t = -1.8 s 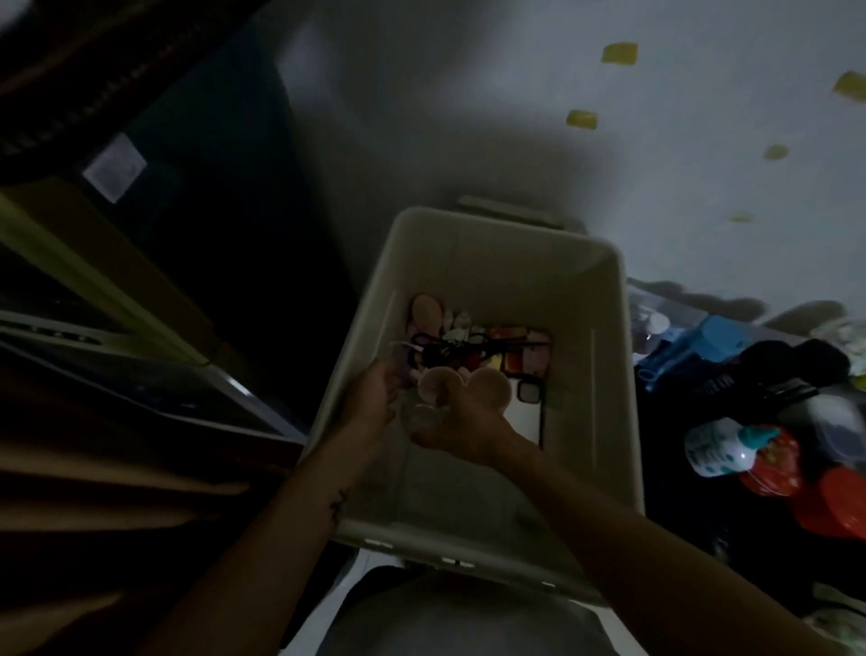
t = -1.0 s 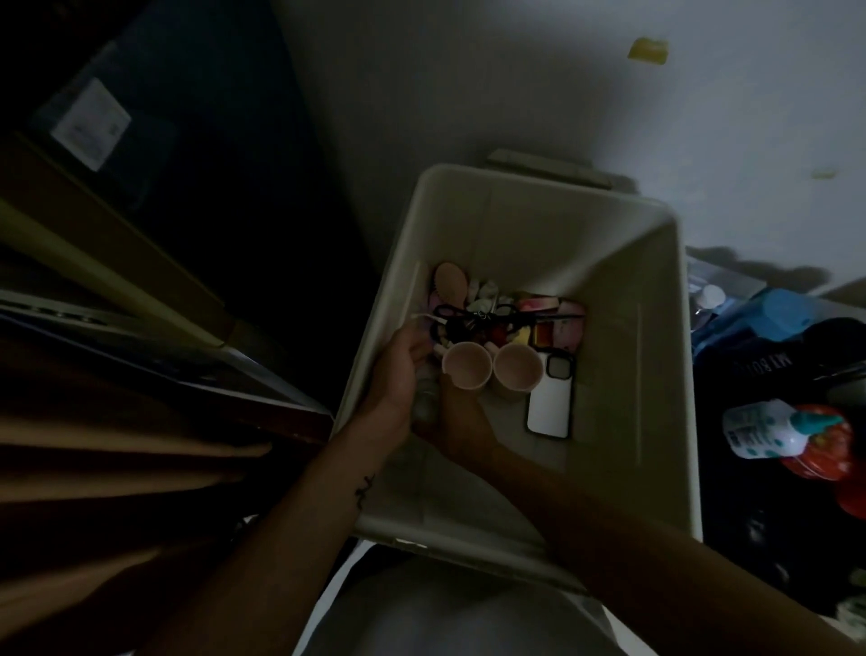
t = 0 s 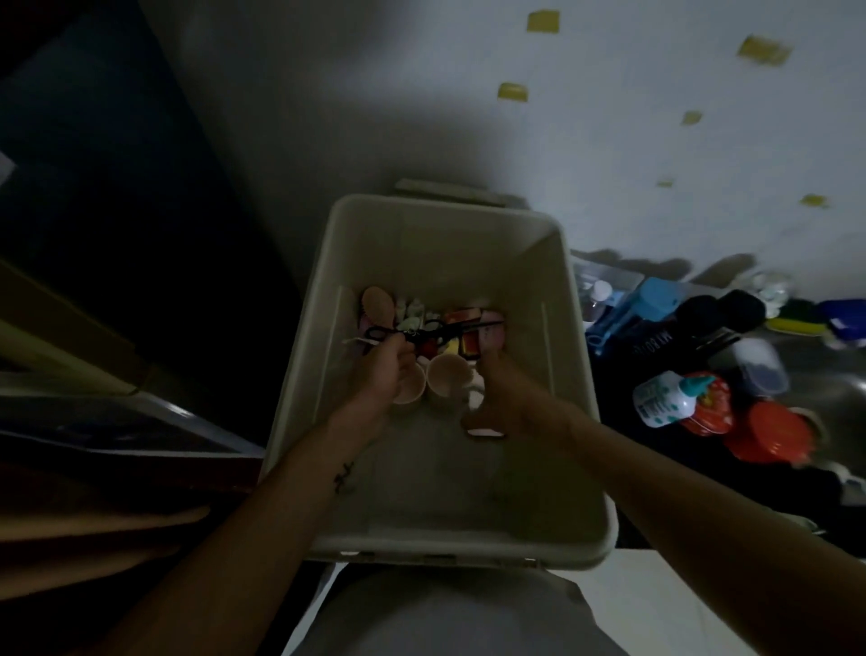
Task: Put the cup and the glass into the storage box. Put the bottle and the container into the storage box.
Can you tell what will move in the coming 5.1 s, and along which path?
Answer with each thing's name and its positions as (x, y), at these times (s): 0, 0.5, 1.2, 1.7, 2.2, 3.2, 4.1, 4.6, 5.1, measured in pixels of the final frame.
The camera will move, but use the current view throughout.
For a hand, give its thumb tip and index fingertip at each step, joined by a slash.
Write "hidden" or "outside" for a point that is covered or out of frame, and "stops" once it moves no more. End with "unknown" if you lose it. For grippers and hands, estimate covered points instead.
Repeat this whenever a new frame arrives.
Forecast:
small clear glass: (470, 400) (485, 369) (480, 371) (479, 370) (488, 371) stops
white bottle with teal cap: (667, 399) (667, 399) (667, 399) (667, 399) (667, 399) (676, 400) (714, 372) (628, 328) (516, 335)
left hand: (399, 336)/(420, 347) (412, 347)/(427, 364) (422, 361)/(430, 371) (437, 361)/(446, 360) (546, 328)/(563, 309) (694, 407)/(706, 387) (685, 375)/(699, 354) (661, 345)/(627, 313) (527, 356)/(504, 322)
right hand: (458, 418)/(473, 354) (489, 387)/(481, 328) (472, 353)/(478, 342) (480, 365)/(482, 329) (599, 349)/(607, 298) (698, 404)/(704, 382) (729, 371)/(755, 347) (674, 296)/(659, 291) (560, 282)/(547, 300)

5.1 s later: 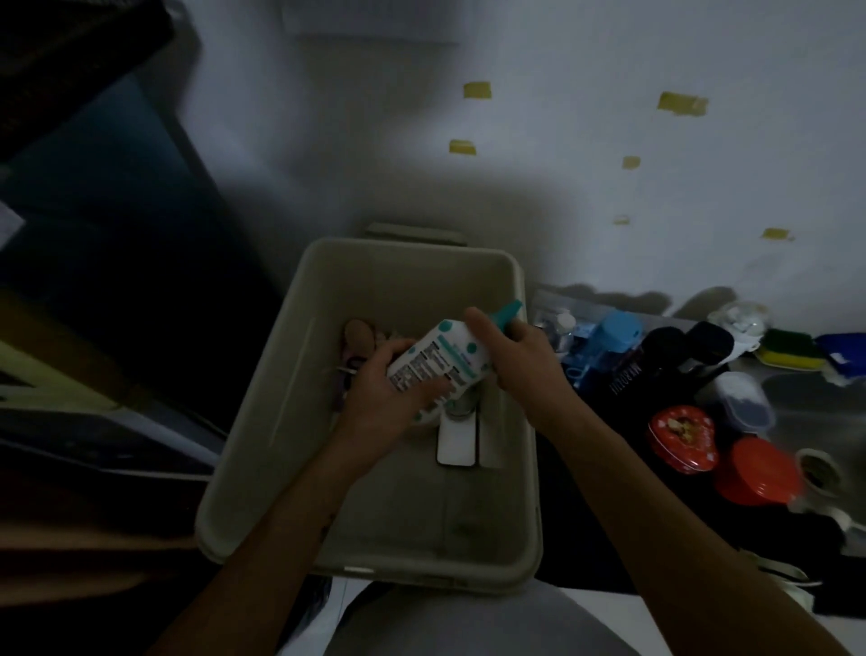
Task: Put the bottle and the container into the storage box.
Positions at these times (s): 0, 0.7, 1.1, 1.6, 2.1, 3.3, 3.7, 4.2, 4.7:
white bottle with teal cap: (444, 361) (432, 403) (441, 429) (441, 434) (442, 430) hidden (458, 420) stops
red heart-shaped tin: (683, 438) (683, 438) (683, 438) (683, 438) (683, 438) (683, 438) (677, 425) (658, 427) (625, 455)
left hand: (447, 380)/(426, 347) (414, 393)/(433, 400) (427, 428)/(430, 441) (427, 435)/(435, 435) (433, 447)/(450, 434) (621, 363)/(642, 340) (712, 453)/(725, 432) (693, 468)/(704, 451) (647, 475)/(659, 467)
right hand: (473, 311)/(470, 328) (435, 365)/(441, 372) (432, 409)/(440, 399) (440, 411)/(448, 400) (446, 412)/(451, 400) (655, 386)/(648, 365) (703, 448)/(695, 432) (688, 458)/(689, 424) (678, 496)/(654, 466)

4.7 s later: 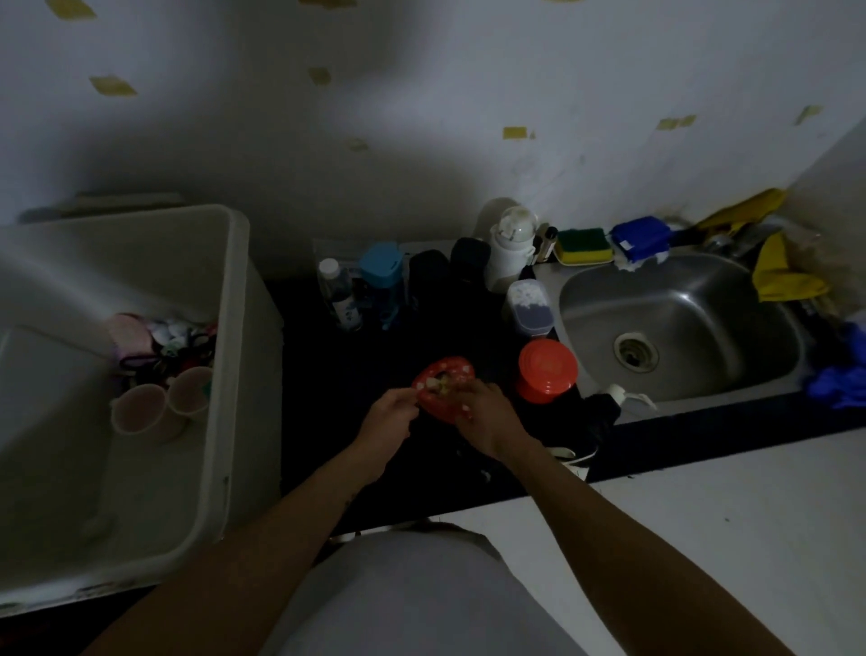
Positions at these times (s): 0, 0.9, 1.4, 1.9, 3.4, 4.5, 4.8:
red heart-shaped tin: (445, 384) (435, 391) (434, 388) (425, 409) (150, 361) (206, 455) (197, 455)
left hand: (415, 405)/(423, 393) (412, 414)/(409, 395) (404, 419)/(394, 401) (415, 412)/(408, 413) (37, 353)/(63, 345) (146, 481)/(158, 485) (147, 478)/(162, 482)
right hand: (457, 415)/(438, 392) (422, 415)/(424, 423) (446, 402)/(467, 391) (431, 407)/(449, 407) (78, 346)/(107, 324) (136, 469)/(182, 433) (121, 465)/(158, 422)

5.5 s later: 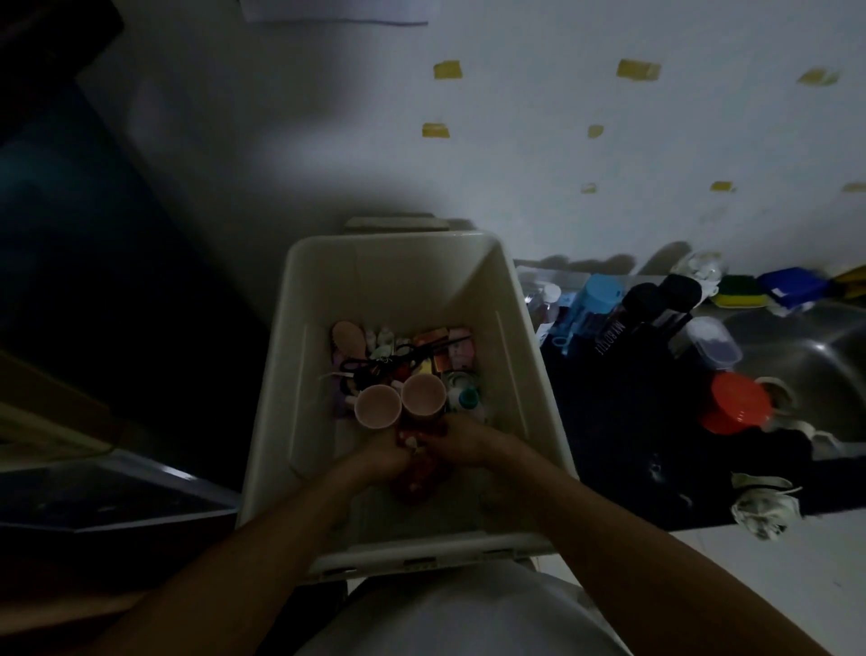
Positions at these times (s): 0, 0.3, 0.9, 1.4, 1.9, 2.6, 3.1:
round container with red lid: (736, 403) (736, 403) (736, 403) (736, 403) (722, 396) (703, 404) (674, 370)
left hand: (425, 440)/(424, 423) (430, 379)/(436, 374) (587, 298)/(608, 283) (720, 333)/(734, 318) (735, 387)/(746, 376) (719, 394)/(723, 391) (709, 351)/(689, 355)
right hand: (411, 439)/(411, 435) (430, 379)/(423, 371) (625, 292)/(622, 268) (760, 352)/(754, 333) (755, 405)/(761, 380) (723, 423)/(750, 397) (712, 398)/(746, 373)

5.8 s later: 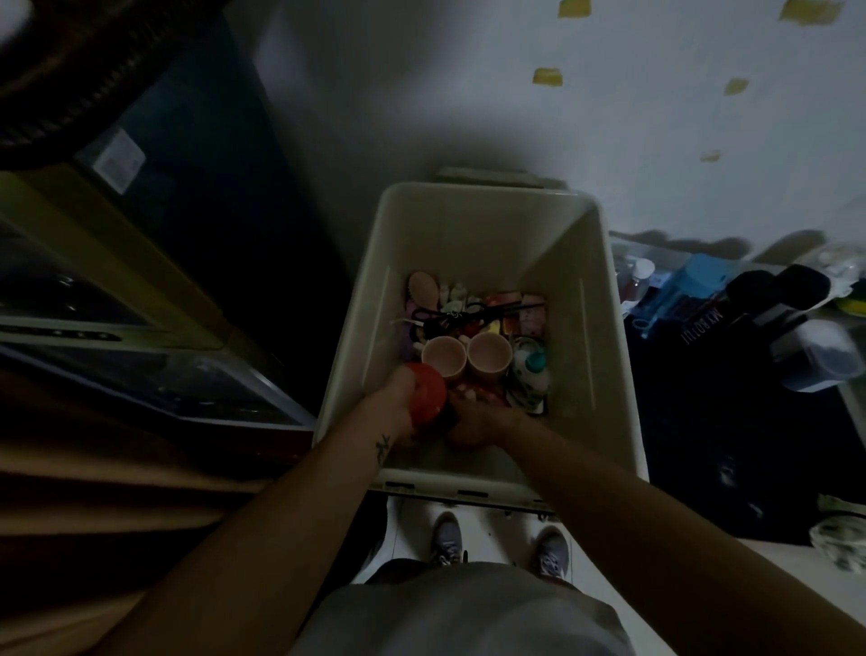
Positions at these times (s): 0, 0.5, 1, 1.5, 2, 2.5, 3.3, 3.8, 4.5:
red heart-shaped tin: (476, 399) (473, 407) (473, 424) (483, 416) stops
black and cream folded umbrella: (846, 511) (846, 511) (846, 511) (846, 511) (846, 511) (846, 511) (827, 496) (816, 495) (790, 347)
right hand: (425, 438)/(428, 394) (447, 457)/(444, 418) (450, 424)/(446, 419) (512, 355)/(505, 336) (730, 332)/(721, 307) outside/(856, 385) outside outside outside

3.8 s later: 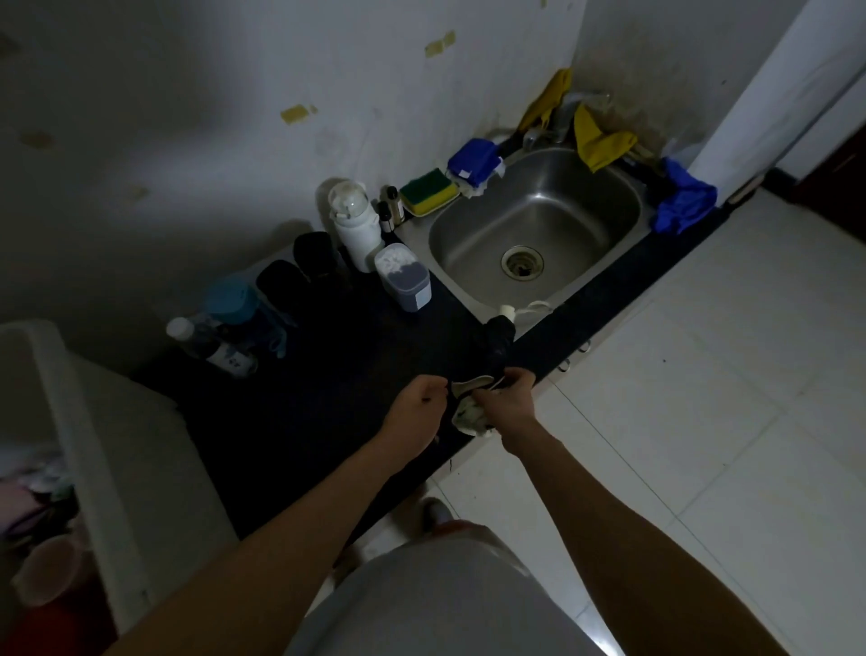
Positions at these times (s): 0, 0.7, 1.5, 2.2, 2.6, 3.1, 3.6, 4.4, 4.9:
black and cream folded umbrella: (489, 368) (335, 310) outside outside (62, 649) outside outside outside outside
left hand: (439, 395)/(447, 385) (338, 337)/(314, 316) outside outside outside outside outside outside outside
right hand: (473, 394)/(504, 373) (325, 377)/(336, 340) outside outside outside outside outside outside outside

